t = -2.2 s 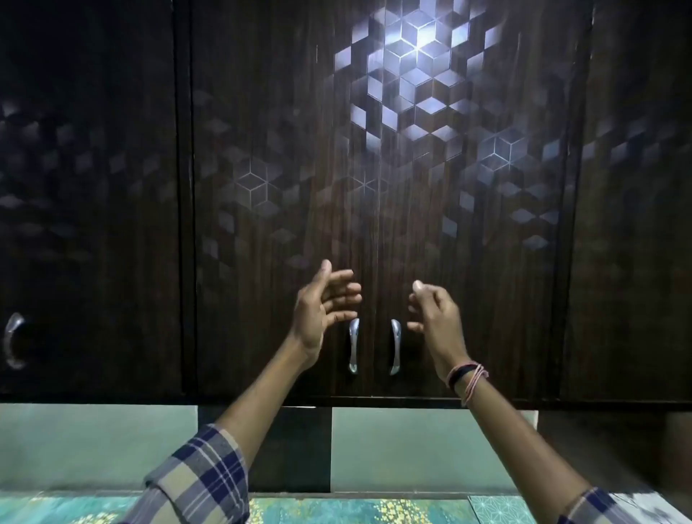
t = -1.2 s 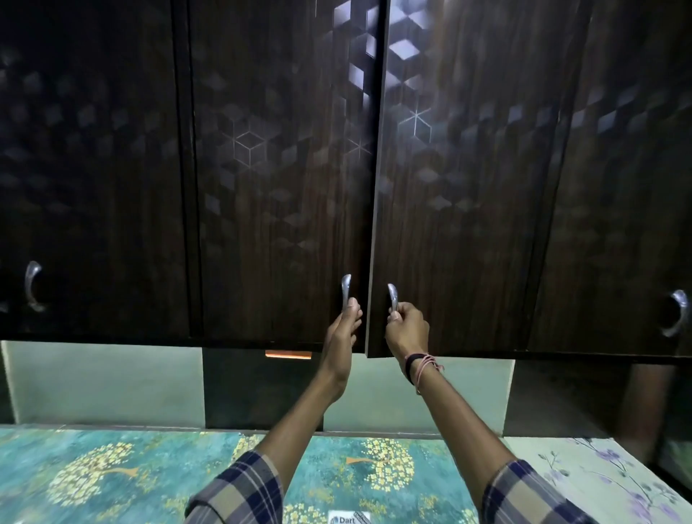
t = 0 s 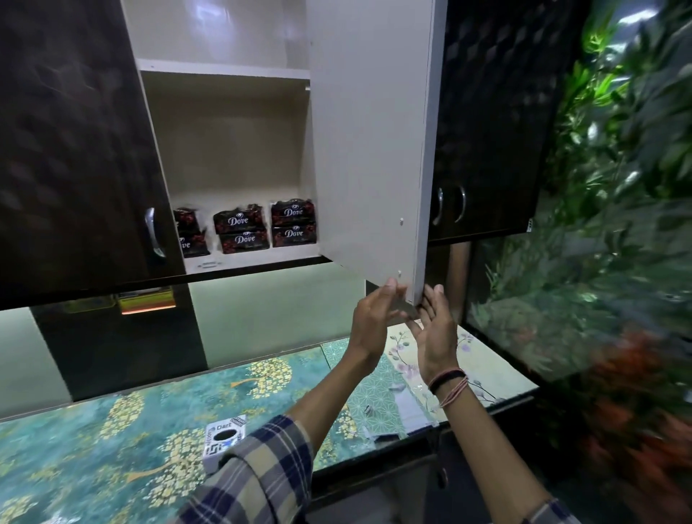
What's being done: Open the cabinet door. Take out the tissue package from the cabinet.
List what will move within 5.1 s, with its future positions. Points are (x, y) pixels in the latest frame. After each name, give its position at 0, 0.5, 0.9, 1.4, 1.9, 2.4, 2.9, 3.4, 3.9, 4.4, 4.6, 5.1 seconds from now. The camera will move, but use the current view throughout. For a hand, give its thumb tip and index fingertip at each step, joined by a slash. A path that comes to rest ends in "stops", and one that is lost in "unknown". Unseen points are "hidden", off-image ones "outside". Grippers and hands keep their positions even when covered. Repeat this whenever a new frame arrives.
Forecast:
dark wooden cabinet door (right-hinged): (373, 138) (373, 143) (361, 168) stops
dark wooden cabinet door (left-hinged): (73, 146) (73, 146) (73, 146) (73, 146) (23, 152) outside outside outside stops
black and clear Dove tissue package: (186, 220) (186, 220) (186, 220) (186, 220) (186, 220) (186, 220) (186, 220) (186, 220) (186, 220) (186, 220) (186, 220) (172, 224)
left hand: (391, 282)/(409, 289) (375, 282)/(395, 295) (214, 262)/(237, 268) (122, 227)/(141, 225) (88, 254)/(122, 253) outside outside outside (59, 255)/(99, 250) (72, 194)/(102, 195) (72, 196)/(102, 197) (73, 207)/(102, 208)
right hand: (434, 286)/(411, 281) (391, 327)/(375, 335) (268, 294)/(262, 301) (178, 243)/(173, 243) (157, 266)/(151, 270) outside outside outside (173, 230)/(158, 248) (173, 191)/(191, 198) (164, 203)/(180, 205) (158, 212)/(176, 210)

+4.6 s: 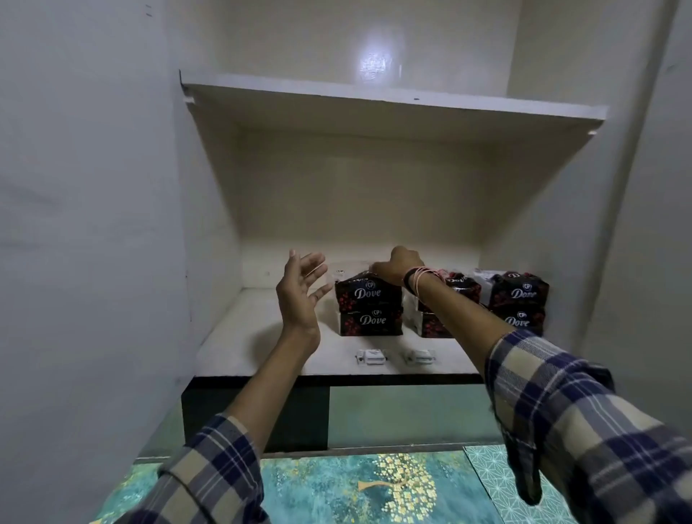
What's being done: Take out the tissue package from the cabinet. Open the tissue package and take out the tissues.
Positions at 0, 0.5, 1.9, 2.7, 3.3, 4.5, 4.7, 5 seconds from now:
black and clear Dove tissue package: (368, 291) (362, 288) outside outside outside outside outside outside
stack of white tissues: hidden hidden (358, 510) (325, 519) (351, 506) outside outside outside
left hand: (295, 254)/(321, 256) (289, 266)/(312, 268) outside outside outside outside outside outside
right hand: (372, 266)/(386, 269) (360, 275)/(373, 272) outside outside (362, 520)/(366, 521) outside outside outside

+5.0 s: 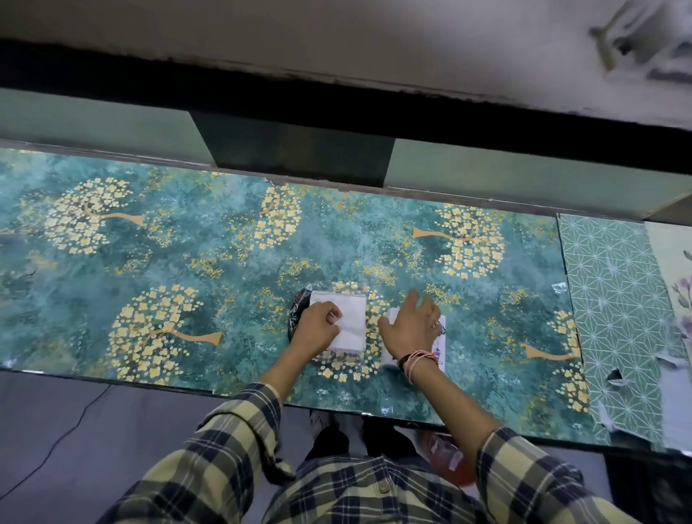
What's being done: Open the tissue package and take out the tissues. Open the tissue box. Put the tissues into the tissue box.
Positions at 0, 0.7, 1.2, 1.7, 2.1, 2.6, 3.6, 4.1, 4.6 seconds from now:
white tissue box with Dart stickers: (422, 340) (419, 315) (417, 327) (413, 336) (413, 340) stops
grey square tissue box lid: hidden (397, 313) (396, 322) (378, 319) (373, 322) (393, 279) (413, 285) stops
left hand: (333, 327)/(337, 318) (404, 302)/(409, 304) (406, 320)/(412, 316) (384, 309)/(387, 311) (378, 311)/(383, 322) (361, 267)/(380, 274) (331, 309)/(322, 320) (347, 313)/(317, 313) (354, 315)/(325, 315)
right hand: (383, 320)/(412, 296) (426, 313)/(430, 291) (421, 331)/(418, 303) (444, 347)/(433, 350) (445, 351)/(438, 358) (419, 287)/(428, 304) (360, 330)/(356, 327) (366, 334)/(357, 325) (368, 332)/(360, 328)

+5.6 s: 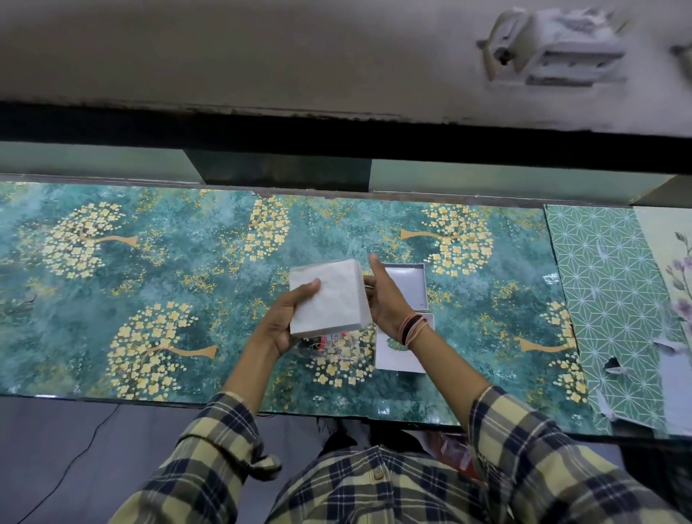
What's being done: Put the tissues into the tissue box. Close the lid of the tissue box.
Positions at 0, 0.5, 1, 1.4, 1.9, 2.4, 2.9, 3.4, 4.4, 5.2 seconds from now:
stack of white tissues: (329, 298) (359, 316) (408, 339) (412, 339) (409, 334) (405, 334) (410, 342) (396, 339) (394, 348) hidden
white tissue box with Dart stickers: (400, 345) (400, 345) (400, 345) (400, 345) (400, 345) (406, 339) (415, 342) (398, 339) (400, 352) (400, 352)
grey square tissue box lid: (408, 285) (408, 285) (408, 285) (408, 285) (408, 285) (408, 285) (408, 285) (408, 285) (395, 288) (399, 342)
left hand: (322, 288)/(326, 290) (358, 290)/(358, 294) (394, 333)/(389, 332) (399, 333)/(388, 327) (402, 353)/(403, 334) (397, 354)/(396, 335) (393, 357)/(395, 322) (387, 359)/(377, 330) (391, 278)/(396, 289) (380, 333)/(378, 341)
right hand: (369, 255)/(343, 284) (369, 281)/(360, 294) (418, 320)/(419, 337) (422, 325)/(430, 337) (434, 355)/(417, 329) (424, 352)/(414, 338) (428, 352)/(423, 322) (414, 344)/(411, 331) (397, 316)/(404, 314) (427, 346)/(429, 346)

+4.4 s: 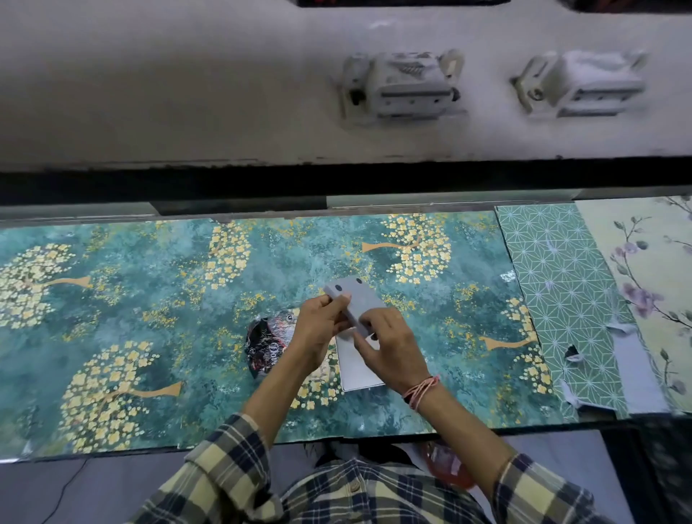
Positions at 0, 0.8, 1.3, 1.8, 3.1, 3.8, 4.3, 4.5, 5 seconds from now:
white tissue box with Dart stickers: (362, 365) (362, 365) (362, 365) (367, 361) (365, 333) (363, 340) (362, 340) (362, 340) (366, 346)
grey square tissue box lid: (356, 303) (367, 355) (365, 355) (366, 355) hidden hidden hidden hidden hidden
left hand: (348, 294)/(356, 304) (346, 349)/(345, 358) (346, 363)/(340, 357) (339, 361)/(337, 359) (355, 340)/(345, 347) (357, 354)/(348, 370) (352, 354)/(349, 374) (348, 349)/(337, 373) (277, 364)/(279, 373)
right hand: (357, 331)/(364, 328) (393, 356)/(396, 357) (392, 353)/(394, 351) (389, 352)/(394, 343) (380, 337)/(378, 332) (380, 340)/(373, 337) (381, 341)/(372, 334) (385, 337)/(381, 338) (382, 336)/(378, 341)

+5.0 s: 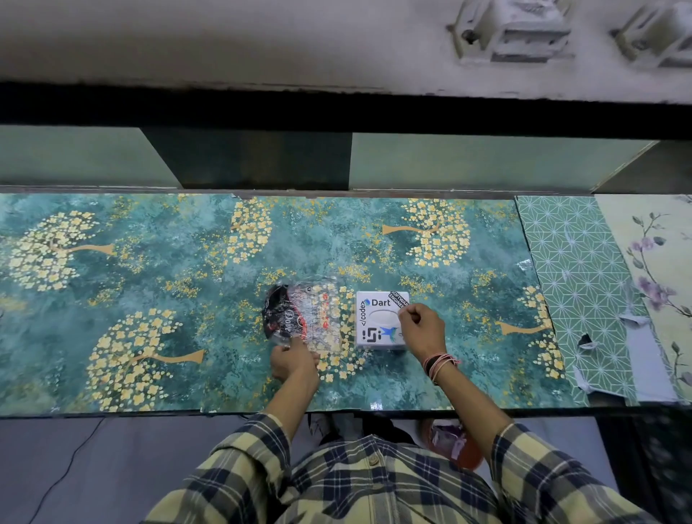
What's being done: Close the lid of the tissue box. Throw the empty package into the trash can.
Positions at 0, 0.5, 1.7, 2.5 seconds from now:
black and clear Dove tissue package: (301, 313) (358, 299) (502, 490) (449, 435)
left hand: (299, 337)/(300, 345) (335, 321)/(326, 305) (465, 478)/(474, 484) (428, 422)/(436, 426)
right hand: (404, 313)/(399, 319) (397, 294)/(409, 275) (505, 508)/(507, 492) (432, 439)/(442, 431)

